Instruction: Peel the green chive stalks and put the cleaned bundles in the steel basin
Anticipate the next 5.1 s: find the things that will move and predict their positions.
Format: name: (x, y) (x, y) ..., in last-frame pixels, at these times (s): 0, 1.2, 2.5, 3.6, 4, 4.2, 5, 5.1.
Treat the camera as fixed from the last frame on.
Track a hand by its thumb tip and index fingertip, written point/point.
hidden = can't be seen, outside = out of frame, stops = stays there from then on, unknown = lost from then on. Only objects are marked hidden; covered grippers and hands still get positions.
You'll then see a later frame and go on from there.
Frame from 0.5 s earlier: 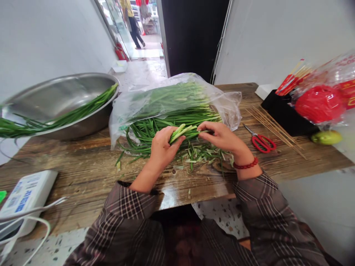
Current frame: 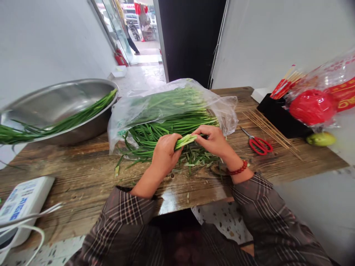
bundle of green chives: (177, 144) (172, 141) (172, 140) (174, 142) (176, 143) (168, 138) (162, 138) (167, 141)
left hand: (184, 145)/(183, 142) (181, 141)/(178, 145) (180, 139)/(178, 143) (181, 142)/(181, 142) (182, 142)/(181, 144) (174, 138)/(174, 137) (171, 134)/(174, 133) (176, 137)/(179, 132)
right hand: (192, 136)/(191, 140) (197, 126)/(198, 134) (206, 120)/(203, 131) (197, 128)/(194, 126) (211, 118)/(206, 124) (229, 109)/(222, 118) (204, 127)/(203, 126) (200, 131)/(199, 130)

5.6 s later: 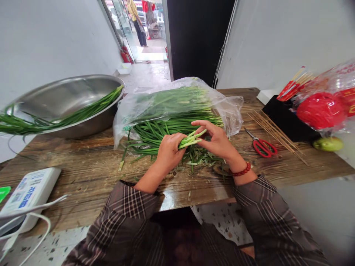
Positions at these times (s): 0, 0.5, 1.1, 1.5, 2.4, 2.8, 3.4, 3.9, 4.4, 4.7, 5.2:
bundle of green chives: (182, 143) (178, 141) (181, 146) (181, 144) (185, 146) (174, 137) (173, 138) (176, 143) (177, 145) (181, 146) (172, 138)
left hand: (187, 143)/(188, 143) (183, 140)/(184, 143) (186, 145)/(187, 142) (183, 144)/(186, 141) (184, 148)/(188, 143) (183, 135)/(183, 137) (182, 136)/(182, 138) (181, 141)/(183, 138) (183, 144)/(188, 138) (185, 147)/(189, 144) (181, 137)/(182, 133)
right hand: (195, 139)/(192, 125) (206, 131)/(202, 132) (197, 132)/(197, 137) (209, 122)/(208, 132) (208, 124)/(203, 128) (234, 111)/(229, 112) (220, 117)/(220, 119) (208, 124)/(206, 123) (191, 140)/(189, 140) (194, 137)/(190, 142) (197, 130)/(193, 132)

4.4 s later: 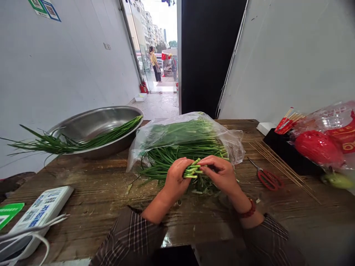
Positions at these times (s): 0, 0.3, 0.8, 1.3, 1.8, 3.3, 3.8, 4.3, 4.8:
bundle of green chives: (187, 171) (190, 172) (183, 164) (179, 174) (184, 163) (192, 168) (183, 158) (190, 166) (192, 171)
left hand: (192, 171)/(196, 165) (193, 173)/(197, 170) (191, 163)/(191, 160) (184, 167)/(185, 159) (190, 162)/(189, 162) (199, 170)/(199, 171) (191, 161)/(188, 167) (198, 168)/(194, 172) (196, 171)/(197, 171)
right hand: (200, 168)/(198, 167) (202, 164)/(199, 169) (205, 158)/(201, 159) (198, 164)/(193, 157) (219, 160)/(220, 162) (203, 169)/(200, 158) (220, 155)/(216, 158) (205, 167)/(203, 163) (211, 155)/(211, 160)

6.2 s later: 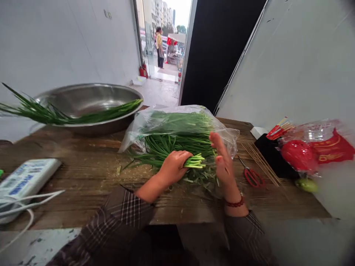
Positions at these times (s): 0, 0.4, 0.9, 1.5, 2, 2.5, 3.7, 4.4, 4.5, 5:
bundle of green chives: (186, 162) (187, 167) (190, 164) (180, 158) (184, 152) (281, 123) (235, 144) (232, 147) (233, 147) (229, 150)
left hand: (189, 165)/(193, 160) (189, 168)/(195, 163) (187, 167)/(194, 162) (191, 161)/(189, 138) (173, 154)/(178, 131) (164, 142)/(165, 128) (169, 140)/(172, 130) (172, 140)/(175, 142) (172, 140)/(174, 144) (169, 140)/(169, 147)
right hand: (219, 161)/(215, 137) (187, 179)/(188, 146) (194, 171)/(204, 144) (186, 151)/(183, 144) (224, 133)/(210, 146) outside outside/(330, 141) outside/(324, 141) outside/(325, 141) (354, 124)/(317, 144)

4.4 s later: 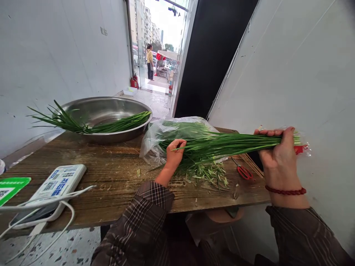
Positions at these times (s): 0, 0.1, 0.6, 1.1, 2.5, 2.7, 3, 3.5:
left hand: (185, 143)/(187, 145) (185, 143)/(186, 146) (181, 143)/(182, 149) (177, 140)/(177, 148) (185, 141)/(186, 147) (182, 141)/(182, 147) (174, 139)/(177, 146) (189, 144)/(190, 148)
right hand: (295, 126)/(280, 136) (295, 126)/(280, 136) (291, 127)/(277, 138) (294, 135)/(287, 142) (283, 134)/(281, 142) (280, 134)/(279, 142) (293, 136)/(289, 143) (291, 138)/(287, 144)

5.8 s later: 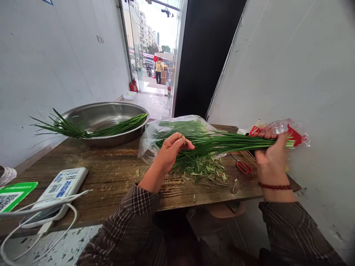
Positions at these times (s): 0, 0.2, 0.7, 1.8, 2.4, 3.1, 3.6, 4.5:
bundle of green chives: (229, 143) (225, 147) (211, 153) (214, 158) (210, 159) (209, 159) (225, 138) (248, 121)
left hand: (187, 137)/(187, 145) (194, 132)/(192, 144) (249, 175)/(226, 177) (200, 161)/(195, 165) (181, 156)/(178, 158) (179, 157)/(177, 163) (162, 147)/(163, 152) (177, 149)/(180, 149)
right hand: (280, 132)/(275, 139) (275, 133)/(269, 140) (239, 137)/(234, 148) (241, 134)/(236, 143) (240, 134)/(234, 143) (241, 134)/(235, 142) (295, 119)/(284, 126) (314, 111)/(306, 117)

